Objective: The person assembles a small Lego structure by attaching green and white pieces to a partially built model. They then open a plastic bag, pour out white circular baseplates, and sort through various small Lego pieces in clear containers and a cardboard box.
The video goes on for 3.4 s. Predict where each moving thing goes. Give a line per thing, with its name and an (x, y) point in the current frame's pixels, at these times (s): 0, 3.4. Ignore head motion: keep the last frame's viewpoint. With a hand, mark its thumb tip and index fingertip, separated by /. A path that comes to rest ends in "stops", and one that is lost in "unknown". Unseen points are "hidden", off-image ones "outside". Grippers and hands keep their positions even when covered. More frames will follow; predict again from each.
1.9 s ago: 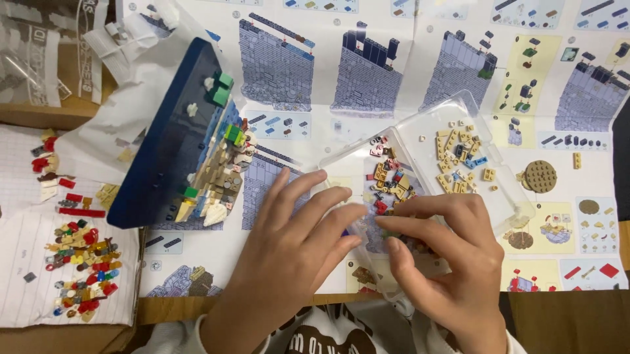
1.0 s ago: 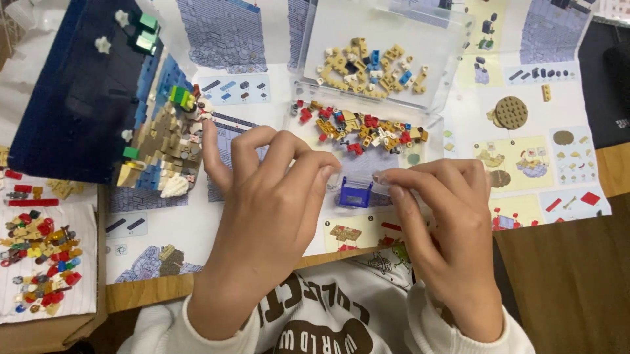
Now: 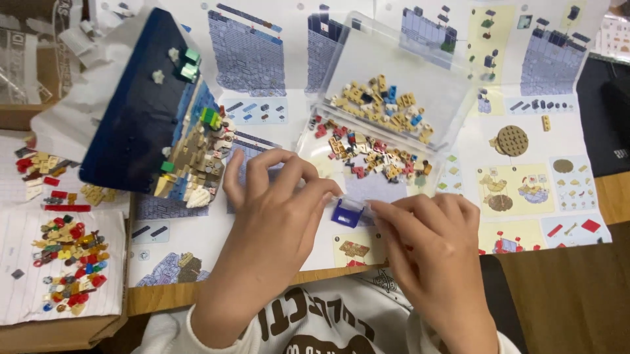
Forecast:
left hand: (325, 200)/(333, 198) outside/(15, 194)

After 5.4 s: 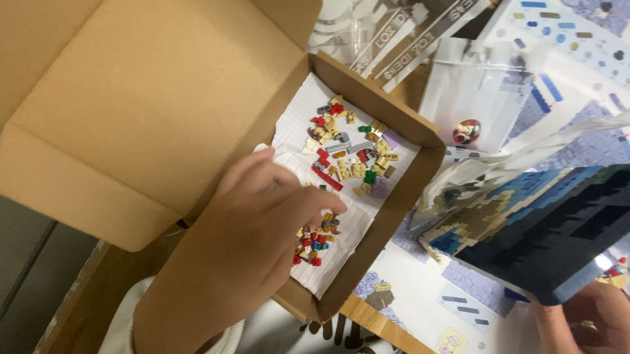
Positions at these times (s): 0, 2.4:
left hand: (275, 229)/(335, 210) outside
right hand: (528, 284)/(550, 301) outside

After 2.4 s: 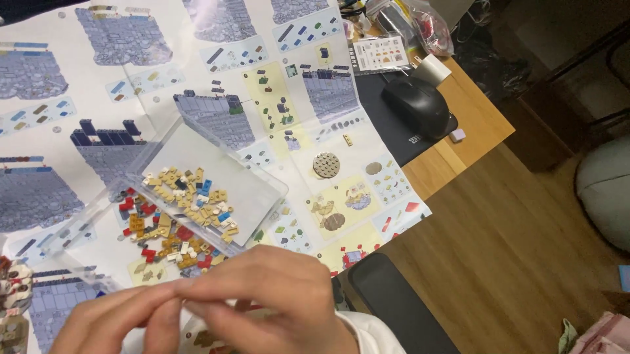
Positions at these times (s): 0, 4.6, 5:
left hand: (171, 305)/(170, 289) outside outside

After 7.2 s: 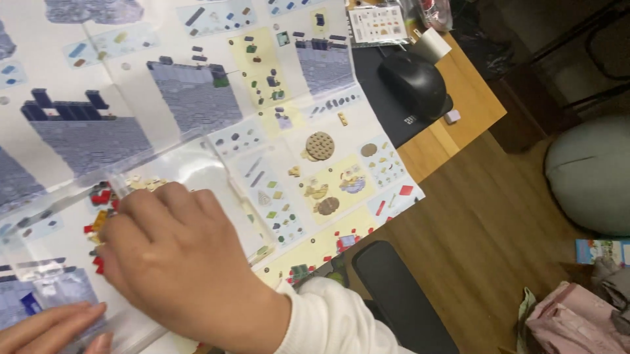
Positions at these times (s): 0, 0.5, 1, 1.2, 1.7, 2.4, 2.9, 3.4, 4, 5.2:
small red and tan Lego piece: hidden hidden (39, 320) (29, 320) (20, 318) (31, 315) (36, 318) (44, 322) (68, 312) (75, 302)
left hand: (101, 331)/(104, 304) (69, 310)/(39, 268) (35, 334)/(18, 318) (27, 337)/(13, 322) (20, 336)/(5, 313) (35, 334)/(24, 312) (44, 335)/(20, 321) (45, 336)/(32, 318) (53, 334)/(55, 329) (74, 319)/(49, 349)
right hand: (110, 228)/(128, 240) (43, 297)/(65, 277) (110, 255)/(89, 250) (99, 263)/(94, 256) (67, 273)/(74, 265) (129, 303)/(123, 292) (166, 292)/(170, 274) (111, 287)/(124, 280) (103, 304)/(77, 303) (111, 270)/(79, 266)

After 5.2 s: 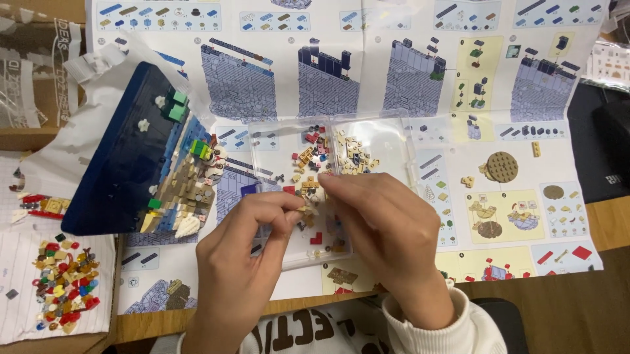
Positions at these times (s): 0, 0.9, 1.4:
small red and tan Lego piece: (304, 206) (508, 218) (505, 204)
small tan Lego subassembly: (468, 181) (468, 181) (485, 198)
left hand: (296, 219)/(283, 232) (497, 224)/(506, 221) (496, 207)/(499, 199)
right hand: (336, 195)/(324, 181) (518, 211)/(516, 203) (510, 210)/(514, 200)

